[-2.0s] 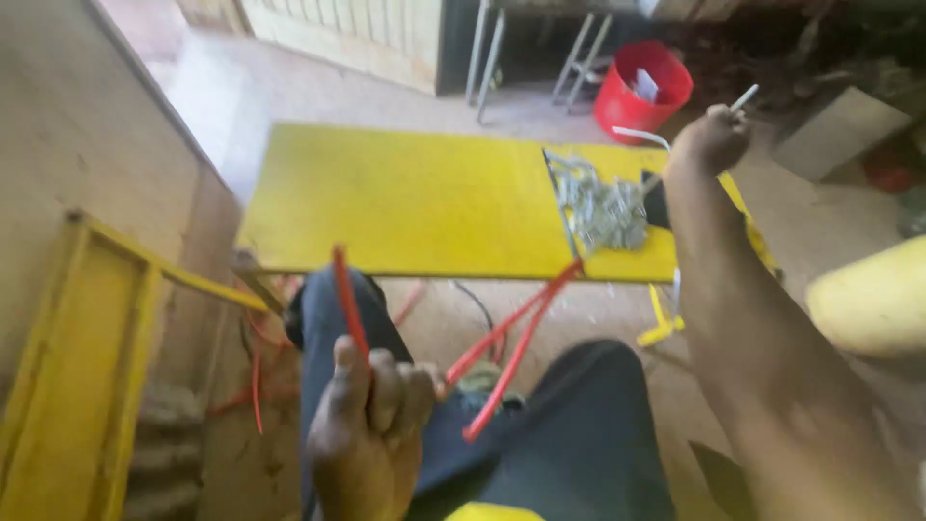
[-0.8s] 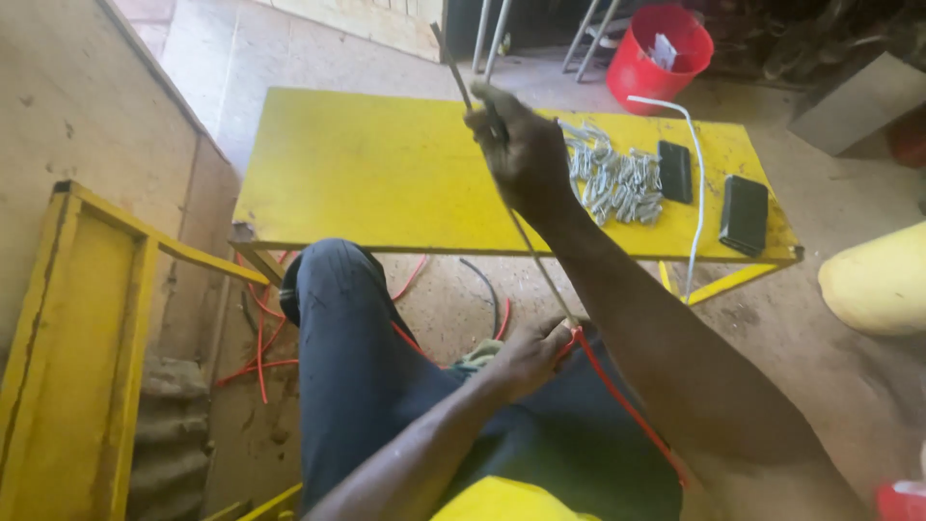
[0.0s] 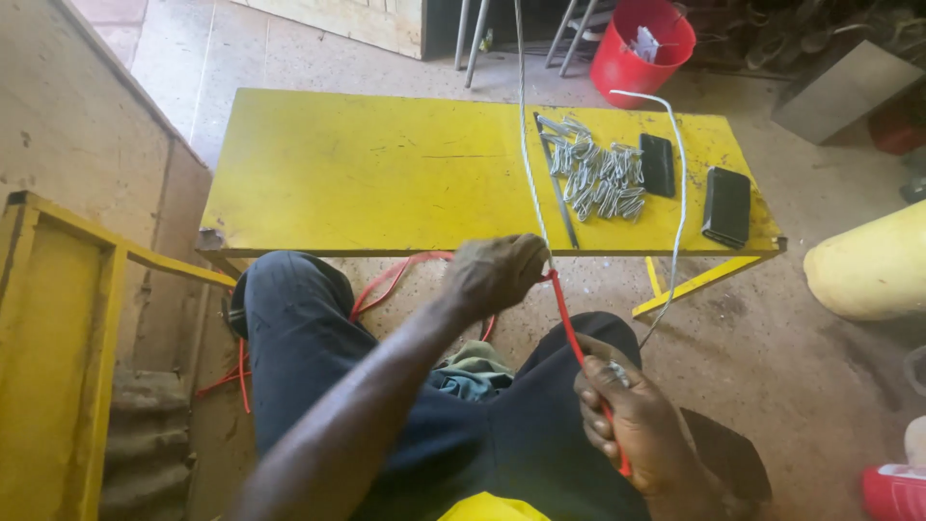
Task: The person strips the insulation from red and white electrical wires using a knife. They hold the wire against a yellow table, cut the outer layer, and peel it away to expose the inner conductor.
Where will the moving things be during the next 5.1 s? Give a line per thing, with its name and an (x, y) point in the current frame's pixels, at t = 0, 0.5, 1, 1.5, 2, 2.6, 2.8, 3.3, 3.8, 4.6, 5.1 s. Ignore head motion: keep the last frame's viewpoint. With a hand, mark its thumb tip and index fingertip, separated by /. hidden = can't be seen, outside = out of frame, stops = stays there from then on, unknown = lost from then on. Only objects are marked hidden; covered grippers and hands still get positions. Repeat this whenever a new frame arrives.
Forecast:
partly stripped red wire with silver core: (553, 275) (506, 257) (506, 276) (508, 278) (497, 284) (504, 292) stops
small dark-handled knife: (619, 375) (547, 349) (544, 353) (553, 351) (541, 362) (546, 371) (551, 337) (523, 295) (522, 291) (521, 290) (517, 300)
left hand: (542, 248)/(527, 266) (494, 220)/(483, 223) (489, 248)/(484, 237) (497, 274)/(502, 244) (497, 241)/(471, 270) (495, 258)/(493, 291) (498, 266)/(501, 284) (506, 262)/(504, 285) (510, 260)/(510, 284) (505, 247)/(503, 289) (511, 244)/(514, 277)
right hand: (595, 365)/(575, 343) (540, 350)/(538, 306) (535, 347)/(536, 320) (536, 340)/(537, 323) (527, 359)/(535, 337) (533, 369)/(542, 357) (531, 328)/(539, 335) (515, 296)/(521, 300) (516, 289)/(524, 298) (514, 288)/(528, 296) (511, 298)/(524, 309)

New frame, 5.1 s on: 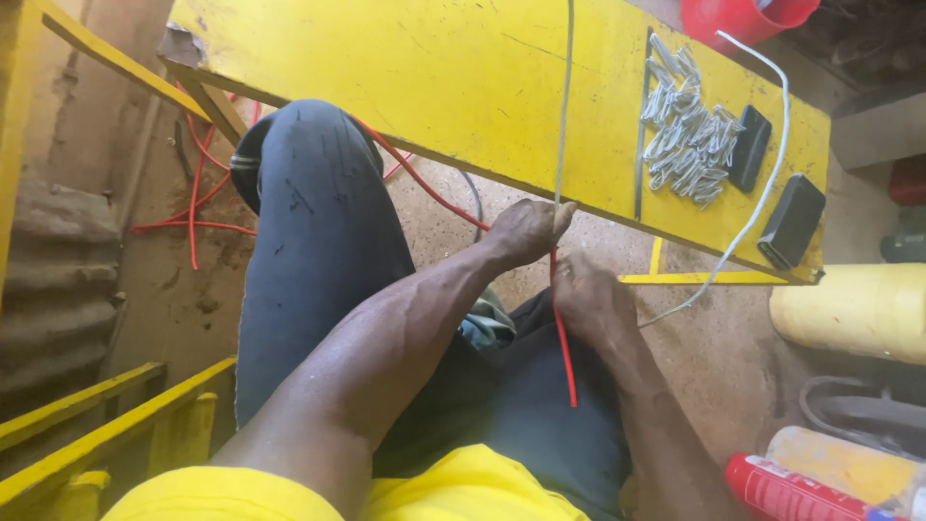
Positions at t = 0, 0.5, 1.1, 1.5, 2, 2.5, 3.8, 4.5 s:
small dark-handled knife: (563, 268) (577, 256) (573, 253) (570, 254) (566, 262) (563, 276) (561, 301) (576, 314)
right hand: (561, 267)/(563, 278) (575, 251)/(570, 257) (570, 251)/(568, 259) (568, 254)/(567, 263) (565, 261)/(569, 269) (560, 276)/(566, 284) (562, 302)/(569, 312) (565, 314)/(566, 324)

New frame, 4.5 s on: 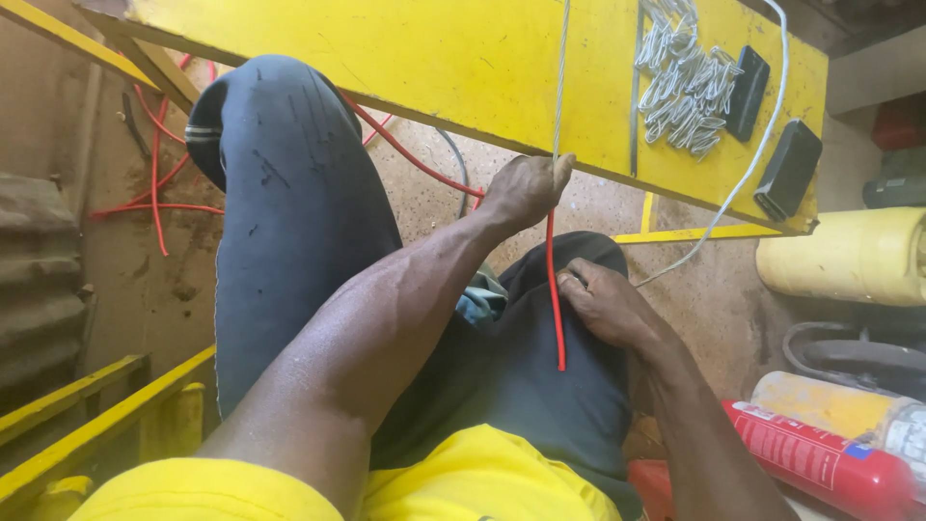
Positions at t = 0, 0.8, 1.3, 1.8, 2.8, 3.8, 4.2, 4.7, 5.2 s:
partly stripped red wire with silver core: (551, 216) (548, 218) (553, 218) (552, 221) (570, 204) (503, 187) (507, 201) (493, 137) (518, 164)
small dark-handled knife: (574, 279) (571, 296) (571, 309) (566, 332) hidden (506, 89) (510, 36) outside outside
left hand: (575, 157)/(558, 191) (575, 159)/(559, 189) (573, 159)/(560, 192) (577, 153)/(561, 191) (586, 164)/(562, 199) (516, 200)/(502, 212) (500, 285)/(487, 285) (498, 265)/(480, 271) (465, 259)/(444, 269)
right hand: (564, 280)/(564, 291) (561, 292)/(561, 311) (567, 311)/(567, 325) (565, 332)/(569, 344) (597, 348)/(593, 348) (492, 78)/(498, 83) (496, 71)/(505, 85) outside outside

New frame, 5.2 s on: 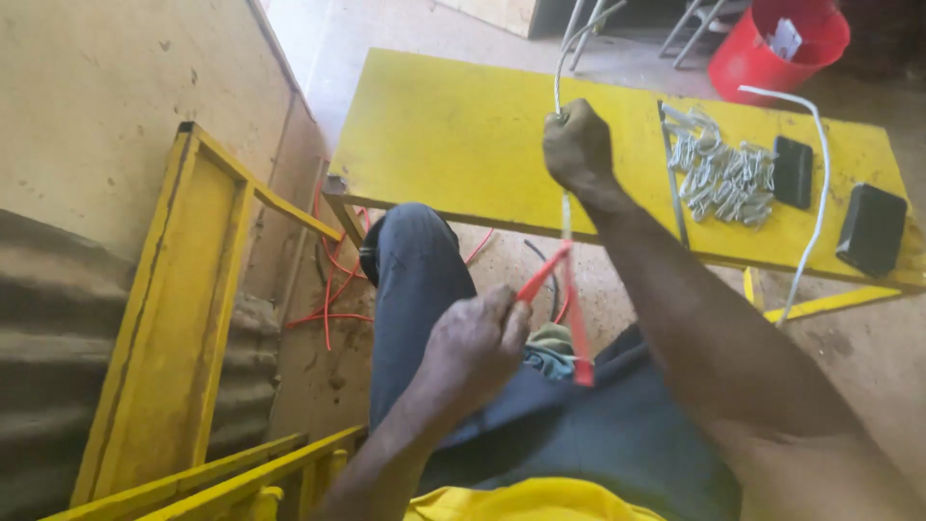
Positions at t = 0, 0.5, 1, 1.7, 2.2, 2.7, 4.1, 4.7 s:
partly stripped red wire with silver core: (566, 246) (645, 335) (613, 291) (628, 326) (635, 328) (630, 337) stops
small dark-handled knife: (560, 116) (593, 234) (633, 372) (667, 384) (686, 393) (674, 387) (640, 347) (655, 351)
left hand: (522, 304)/(512, 318) (638, 345)/(631, 322) (601, 306)/(609, 290) (613, 310)/(613, 308) (608, 293)/(620, 304) (630, 306)/(620, 322) (633, 299)/(612, 326) (636, 295)/(616, 321)
right hand: (554, 116)/(561, 123) (612, 219)/(615, 208) (632, 319)/(607, 319) (652, 375)/(646, 380) (666, 381)/(656, 395) (660, 378)/(653, 377) (636, 345)/(636, 351) (644, 348)/(644, 357)

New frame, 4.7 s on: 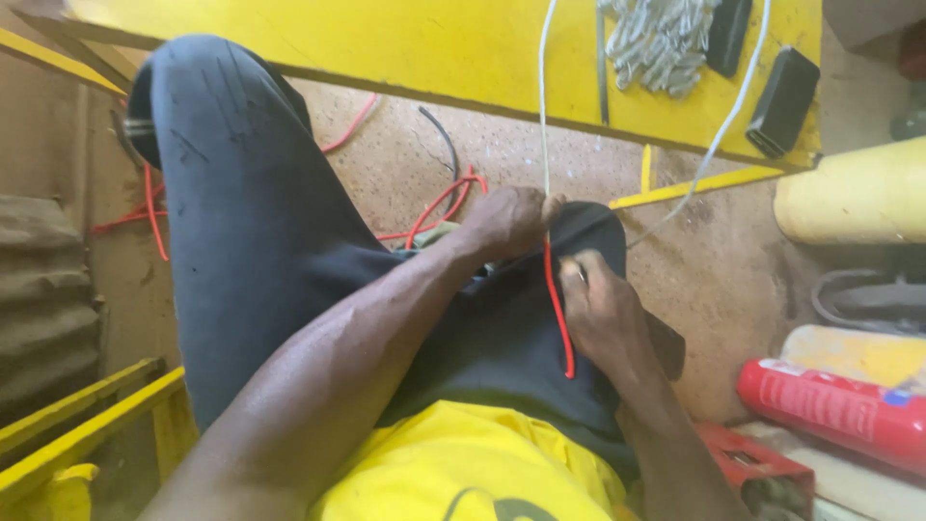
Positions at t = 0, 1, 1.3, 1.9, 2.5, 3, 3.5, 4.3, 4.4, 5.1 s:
partly stripped red wire with silver core: (547, 243) (545, 254) (539, 257) (541, 260) (548, 238) (542, 216) (506, 185) (527, 181) (533, 196) (552, 259)
small dark-handled knife: (579, 271) (556, 268) (551, 279) (550, 295) (630, 225) (525, 112) (494, 54) (455, 2) (462, 39) (578, 310)
left hand: (560, 200)/(535, 228) (556, 209)/(533, 234) (553, 211)/(529, 238) (556, 213)/(531, 242) (556, 209)/(549, 228) (535, 231)/(522, 232) (511, 212)/(504, 220) (478, 223)/(480, 203) (481, 227)/(494, 214) (533, 243)/(535, 239)
right hand: (568, 270)/(566, 275) (555, 272)/(555, 276) (552, 283)/(555, 285) (552, 296)/(556, 307) (594, 221)/(604, 216) (510, 112)/(514, 120) (496, 51)/(497, 59) (449, 17)/(455, 12) (445, 49)/(447, 67) (552, 305)/(553, 284)

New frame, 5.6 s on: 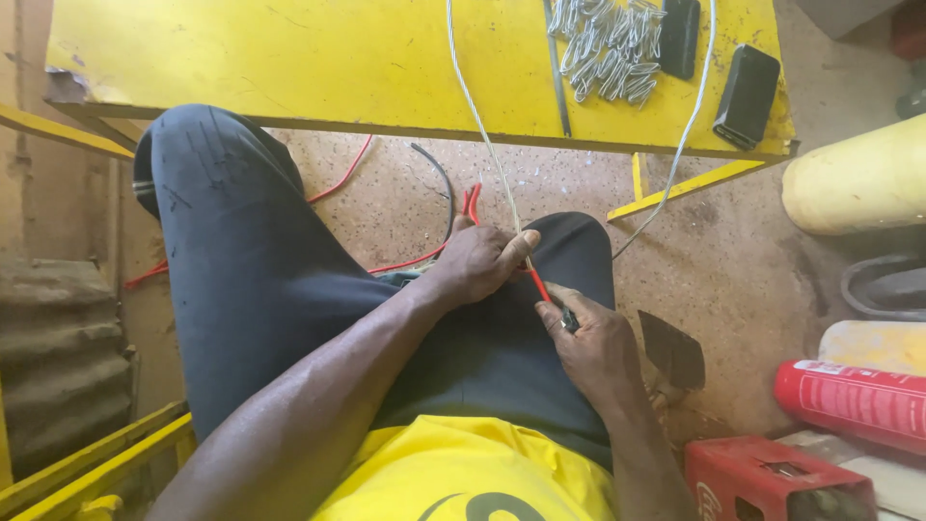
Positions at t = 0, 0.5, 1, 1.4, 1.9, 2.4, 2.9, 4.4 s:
small dark-handled knife: (569, 318) (563, 297) (544, 267) (545, 267) (537, 263) (534, 279) (538, 295) (544, 349)
left hand: (533, 236)/(520, 272) (527, 223)/(522, 261) (520, 217)/(516, 253) (521, 223)/(515, 253) (518, 241)/(524, 218) (525, 225)/(510, 258) (523, 231)/(508, 263) (527, 237)/(513, 266)
right hand: (542, 308)/(543, 289) (544, 300)/(554, 291) (536, 274)/(538, 274) (539, 272)/(535, 269) (530, 265)/(535, 277) (527, 277)/(526, 286) (533, 297)/(533, 304) (541, 353)/(554, 352)

